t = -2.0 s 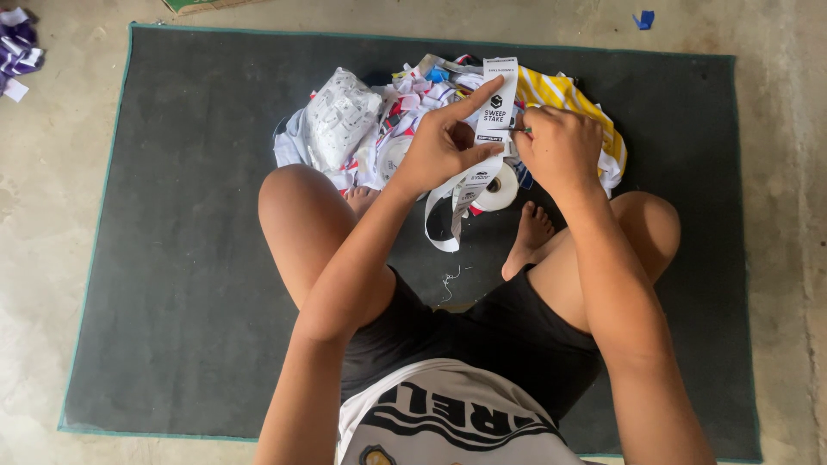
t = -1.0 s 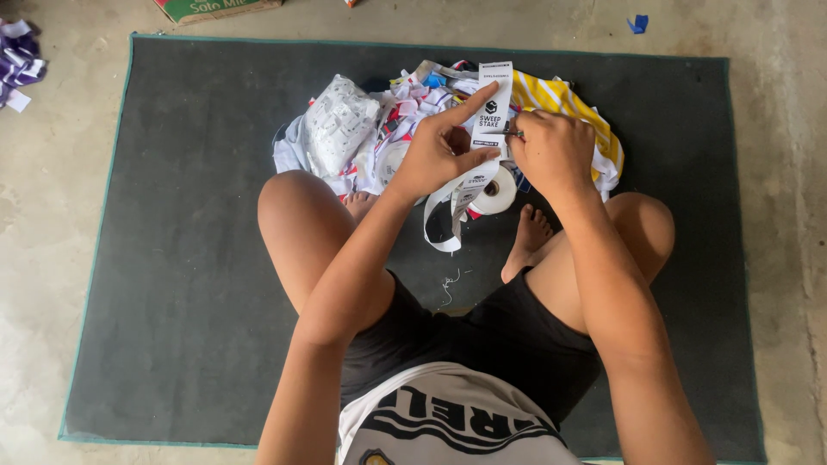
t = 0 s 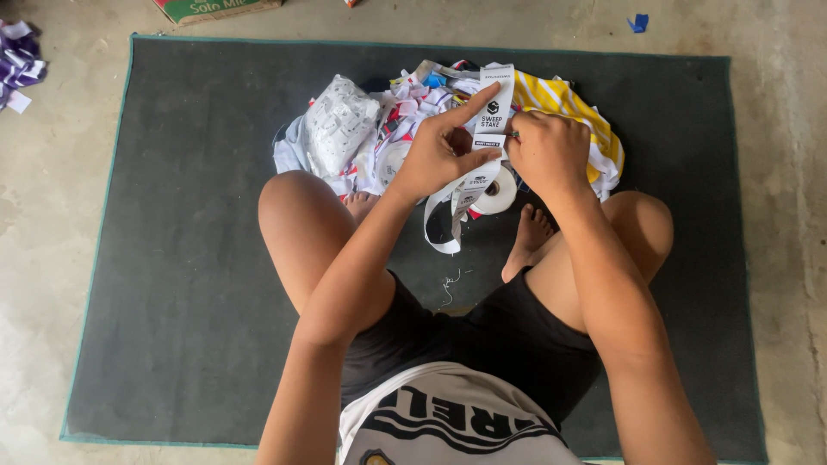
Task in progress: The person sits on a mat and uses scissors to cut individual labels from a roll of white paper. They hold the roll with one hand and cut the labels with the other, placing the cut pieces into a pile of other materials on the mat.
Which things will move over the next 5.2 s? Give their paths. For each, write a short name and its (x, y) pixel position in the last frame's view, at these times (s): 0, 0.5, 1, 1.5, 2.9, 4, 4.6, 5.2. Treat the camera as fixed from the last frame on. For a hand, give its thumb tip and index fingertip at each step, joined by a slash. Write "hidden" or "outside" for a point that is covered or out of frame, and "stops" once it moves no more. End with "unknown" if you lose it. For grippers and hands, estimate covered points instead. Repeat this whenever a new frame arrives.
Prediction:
black thread snips with red and green handles: (510, 133) (511, 129) (525, 113) (551, 102) (577, 98) (627, 129) (616, 106) (579, 97)
white printed label strip: (468, 189) (466, 186) (467, 183) (469, 168) (486, 159) (508, 151) (493, 144) (484, 152)
single white printed label: (494, 99) (488, 94) (489, 93) (431, 106) hidden hidden (430, 157) (407, 154)
left hand: (499, 156)/(498, 88) (496, 151)/(490, 80) (495, 150)/(491, 80) (434, 110)/(441, 101) (402, 174)/(395, 164) (451, 215)/(444, 192) (432, 180)/(428, 164) (417, 146)/(412, 144)
right hand: (520, 135)/(519, 136) (518, 129)/(523, 133) (496, 135)/(506, 139) (521, 119)/(521, 122) (537, 110)/(534, 104) (578, 135)/(573, 130) (570, 114)/(568, 114) (541, 108)/(540, 103)

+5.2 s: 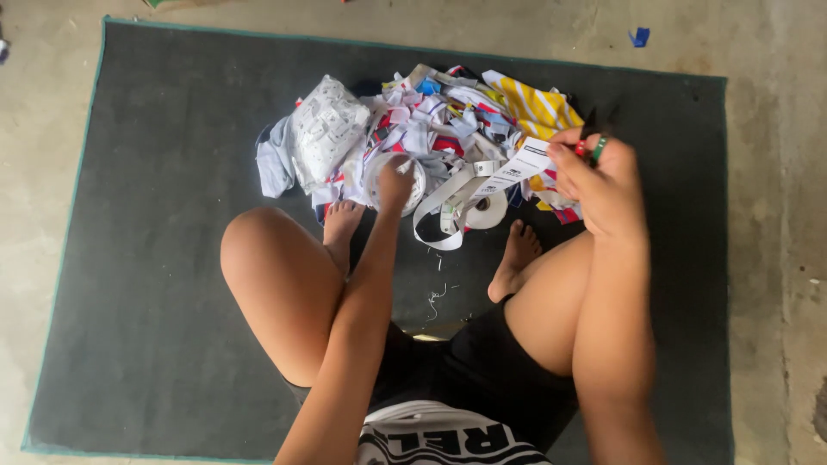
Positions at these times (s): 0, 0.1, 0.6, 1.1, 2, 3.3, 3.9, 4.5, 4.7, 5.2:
black thread snips with red and green handles: (592, 139) (592, 133) (590, 115) (595, 111) (565, 150) (527, 169) stops
white printed label strip: (488, 186) (490, 185) (491, 203) (495, 214) (490, 205) stops
left hand: (415, 160)/(410, 156) (458, 134)/(459, 134) (518, 196)/(519, 178) (507, 210)/(515, 134) (508, 197)/(510, 129) (506, 188)/(513, 125) stops
right hand: (551, 147)/(550, 140) (550, 143)/(549, 137) (549, 124)/(548, 122) (554, 116)/(553, 112) (539, 144)/(560, 159) (525, 160)/(540, 182) stops

